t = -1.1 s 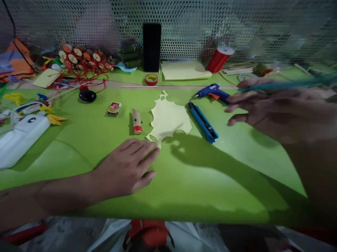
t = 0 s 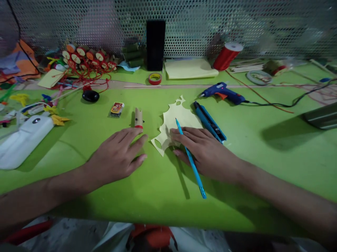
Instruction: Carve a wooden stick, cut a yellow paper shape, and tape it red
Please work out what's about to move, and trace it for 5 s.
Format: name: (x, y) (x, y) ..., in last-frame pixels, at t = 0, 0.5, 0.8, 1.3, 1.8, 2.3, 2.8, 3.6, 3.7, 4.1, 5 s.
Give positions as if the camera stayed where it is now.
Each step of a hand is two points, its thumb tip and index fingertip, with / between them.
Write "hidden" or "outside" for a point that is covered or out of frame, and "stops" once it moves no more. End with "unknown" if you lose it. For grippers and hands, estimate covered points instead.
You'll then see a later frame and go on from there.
yellow paper cutout: (177, 125) (177, 125) (180, 131) (177, 140) stops
blue pencil: (190, 157) (190, 160) (189, 170) (228, 145) (209, 129) (207, 132) (208, 132) (207, 131) (206, 131) stops
left hand: (143, 153)/(147, 138) (144, 153)/(148, 139) (150, 168)/(159, 155) (150, 167)/(152, 158) (147, 167)/(154, 157) (145, 164)/(150, 158) (145, 163)/(149, 158) (144, 163)/(150, 158) (144, 163)/(150, 157) (144, 163)/(149, 158) (146, 168)/(154, 160)
right hand: (176, 150)/(169, 137) (176, 151)/(170, 138) (174, 160)/(169, 144) (167, 131)/(165, 149) (158, 133)/(172, 143) (157, 137)/(169, 145) (157, 136)/(169, 146) (157, 136)/(171, 148) (157, 136)/(171, 148) (155, 142)/(170, 152) (156, 140)/(170, 150)

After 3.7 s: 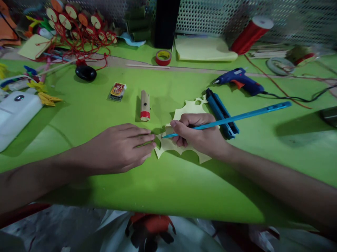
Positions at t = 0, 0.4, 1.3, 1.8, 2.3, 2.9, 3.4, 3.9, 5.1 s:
blue pencil: (225, 121) (222, 121) (222, 120) (220, 120) (220, 115) (225, 119) (226, 120) (230, 117) (223, 116)
right hand: (166, 124)/(179, 139) (163, 131)/(179, 143) (164, 128)/(179, 141) (163, 134)/(181, 145) (169, 131)/(188, 144) (168, 121)/(179, 134) (167, 123)/(178, 135) (169, 121)/(186, 138) (168, 131)/(190, 144)

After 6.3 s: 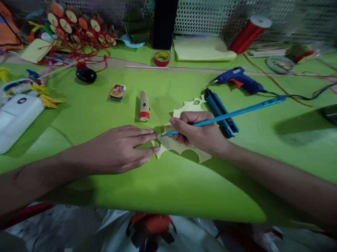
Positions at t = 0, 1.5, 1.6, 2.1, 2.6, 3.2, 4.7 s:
blue pencil: (223, 118) (243, 122) (234, 122) (226, 122) stops
right hand: (165, 122)/(180, 136) (173, 120)/(174, 139) (172, 119)/(173, 137) (165, 128)/(175, 137) (165, 129)/(176, 137) (164, 127)/(176, 137) (166, 126)/(177, 136)

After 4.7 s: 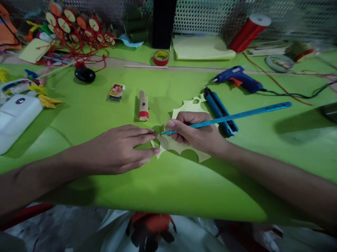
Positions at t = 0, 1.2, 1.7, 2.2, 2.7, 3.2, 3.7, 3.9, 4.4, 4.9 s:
blue pencil: (224, 119) (221, 110) (226, 118) (225, 120) (224, 120) (221, 120) (225, 120) (225, 120) (221, 118) (222, 116)
right hand: (165, 125)/(176, 136) (161, 128)/(183, 141) (165, 125)/(177, 136) (165, 127)/(175, 137) (164, 129)/(175, 139) (160, 137)/(177, 145) (166, 127)/(175, 136) (165, 128)/(174, 137) (161, 134)/(178, 145) (165, 128)/(178, 141)

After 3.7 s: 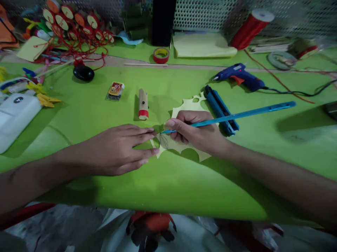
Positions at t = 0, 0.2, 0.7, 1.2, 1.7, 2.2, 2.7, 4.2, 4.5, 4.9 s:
blue pencil: (226, 118) (226, 118) (222, 116) (223, 114) (225, 115) (224, 117) (226, 117) (224, 110) (223, 124) (220, 125)
right hand: (165, 126)/(175, 135) (164, 127)/(174, 136) (160, 133)/(178, 144) (165, 127)/(178, 140) (165, 124)/(177, 139) (164, 125)/(175, 137) (164, 122)/(175, 136) (159, 124)/(167, 135) (156, 131)/(176, 142) (156, 131)/(172, 141)

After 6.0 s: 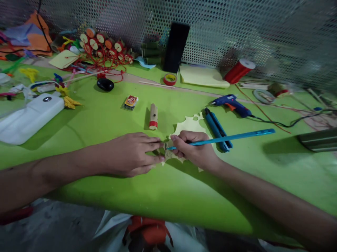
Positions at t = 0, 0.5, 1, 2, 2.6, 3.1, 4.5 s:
right hand: (166, 140)/(177, 152) (169, 138)/(182, 151) (169, 138)/(181, 151) (170, 138)/(186, 153) (167, 140)/(180, 153) (168, 138)/(184, 152) (167, 141)/(183, 155)

